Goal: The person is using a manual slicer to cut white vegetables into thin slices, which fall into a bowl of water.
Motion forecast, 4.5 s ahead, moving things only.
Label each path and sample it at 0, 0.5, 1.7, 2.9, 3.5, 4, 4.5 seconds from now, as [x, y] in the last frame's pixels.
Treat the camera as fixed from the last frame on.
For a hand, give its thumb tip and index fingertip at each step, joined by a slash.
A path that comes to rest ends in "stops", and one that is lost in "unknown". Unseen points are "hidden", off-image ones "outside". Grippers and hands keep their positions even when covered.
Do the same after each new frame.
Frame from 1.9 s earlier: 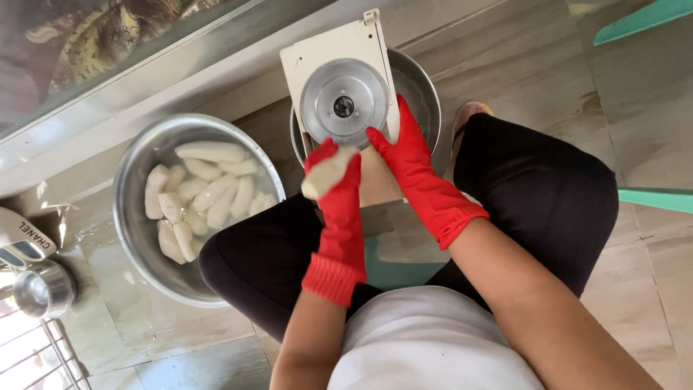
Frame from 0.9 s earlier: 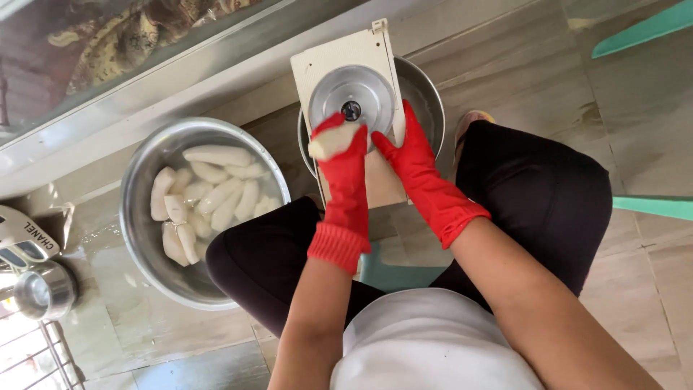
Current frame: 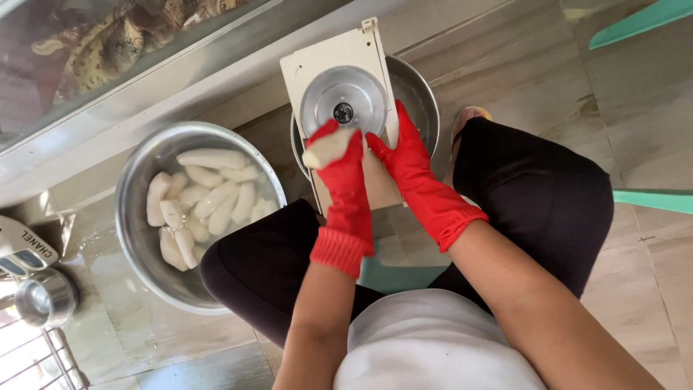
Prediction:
peeled white vegetable piece: [328, 148] [334, 174] [327, 128] [326, 127] [327, 125] [330, 146] [328, 132]
left hand: [355, 136]/[342, 134] [358, 158]/[348, 164] [360, 122]/[342, 117] [357, 114]/[339, 111] [362, 135]/[343, 132] [361, 135]/[336, 130] [361, 118]/[331, 113]

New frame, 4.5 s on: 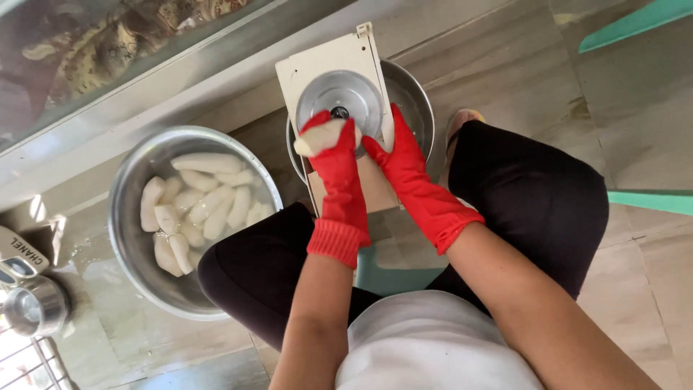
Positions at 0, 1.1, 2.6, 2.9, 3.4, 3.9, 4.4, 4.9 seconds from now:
peeled white vegetable piece: [322, 138] [345, 206] [346, 203] [338, 132] [341, 143] [341, 162] [339, 183] [340, 198]
left hand: [354, 124]/[325, 119] [363, 188]/[350, 179] [363, 180]/[348, 175] [357, 126]/[340, 119] [358, 133]/[339, 127] [359, 148]/[341, 141] [357, 167]/[339, 161] [358, 175]/[341, 170]

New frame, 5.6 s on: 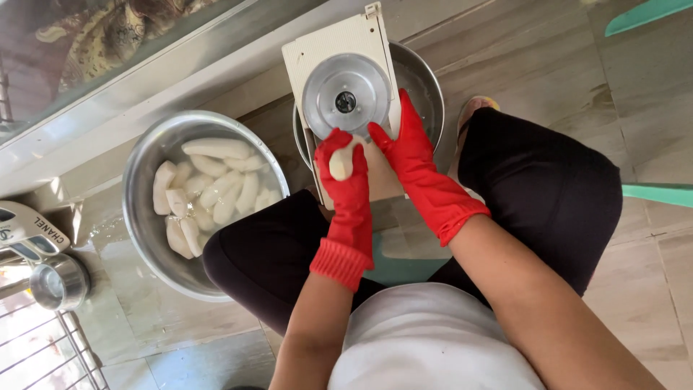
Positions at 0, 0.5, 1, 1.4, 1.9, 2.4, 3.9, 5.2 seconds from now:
peeled white vegetable piece: [343, 161] [345, 181] [342, 152] [339, 135] [344, 159] [346, 180] [339, 120] [344, 166]
left hand: [361, 146]/[341, 139] [363, 160]/[343, 152] [359, 138]/[339, 130] [357, 124]/[335, 117] [361, 143]/[340, 137] [363, 159]/[345, 154] [356, 109]/[338, 102] [363, 148]/[342, 141]

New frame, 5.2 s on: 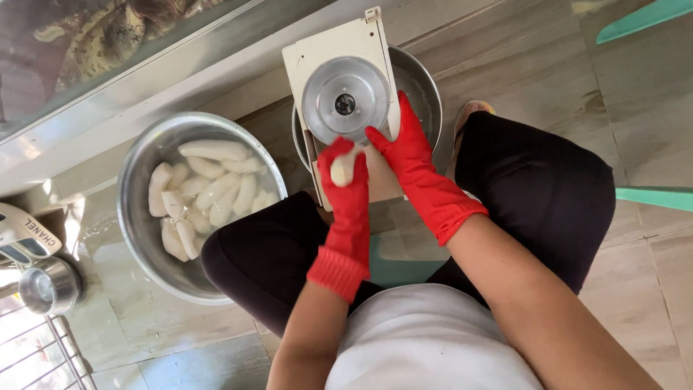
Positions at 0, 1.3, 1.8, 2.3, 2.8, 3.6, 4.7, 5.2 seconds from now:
peeled white vegetable piece: [344, 168] [343, 181] [319, 125] [305, 137] [309, 137] stops
left hand: [363, 150]/[343, 143] [360, 166]/[343, 159] [339, 115]/[319, 103] [325, 127]/[299, 116] [330, 127]/[305, 114] [330, 127]/[305, 114] stops
right hand: [365, 129]/[405, 94] [354, 120]/[397, 87] [375, 121]/[405, 93] [377, 106]/[384, 97] [373, 96]/[379, 91] [435, 137]/[437, 133] [429, 132]/[428, 132] [399, 107]/[401, 110]

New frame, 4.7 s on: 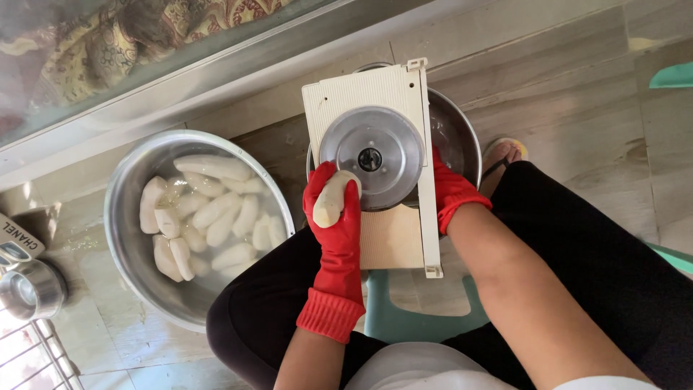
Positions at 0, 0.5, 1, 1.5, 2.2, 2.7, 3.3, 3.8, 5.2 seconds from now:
peeled white vegetable piece: [334, 198] [335, 199] [334, 197] [336, 200] [335, 203] [345, 251] stops
bunch of thin white vegetable slices: hidden hidden hidden [450, 141] [471, 162] [444, 194] [443, 229] [442, 220] [424, 233]
single thin white vegetable slice: hidden hidden hidden hidden hidden hidden [374, 238] [361, 277] [377, 252]
left hand: [355, 184]/[328, 169] [357, 185]/[332, 171] [358, 184]/[331, 170] [359, 187]/[330, 174] [360, 187]/[328, 174] [376, 252]/[308, 214] [365, 255]/[363, 236] [350, 273]/[387, 290] [388, 252]/[376, 246]
right hand: [456, 180]/[454, 176] [427, 153]/[427, 152] [421, 145]/[421, 146] [437, 148]/[451, 143] [477, 165]/[486, 157] [446, 211]/[442, 189] [429, 243]/[428, 226] [444, 241]/[434, 224] [412, 250]/[417, 227]

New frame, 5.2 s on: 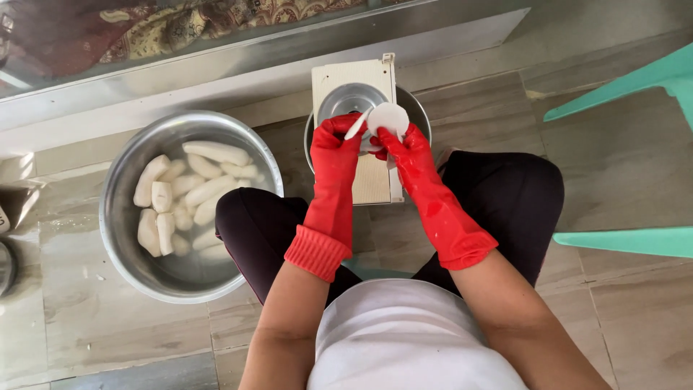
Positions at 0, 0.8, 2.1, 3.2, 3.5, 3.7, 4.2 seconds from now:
peeled white vegetable piece: [335, 134] [335, 134] [343, 160] [343, 131] [348, 152] [345, 124] [343, 122]
bunch of thin white vegetable slices: [388, 121] [421, 125] hidden hidden hidden hidden hidden
single thin white vegetable slice: [357, 124] [399, 130] hidden hidden hidden hidden hidden
left hand: [365, 123]/[357, 120] [407, 143]/[399, 146] [356, 159]/[345, 144] [354, 132]/[347, 119] [358, 150]/[349, 138] [356, 126]/[350, 114] [355, 125]/[347, 114]
right hand: [380, 130]/[383, 123] [410, 125]/[417, 127] [366, 139]/[403, 122] stops

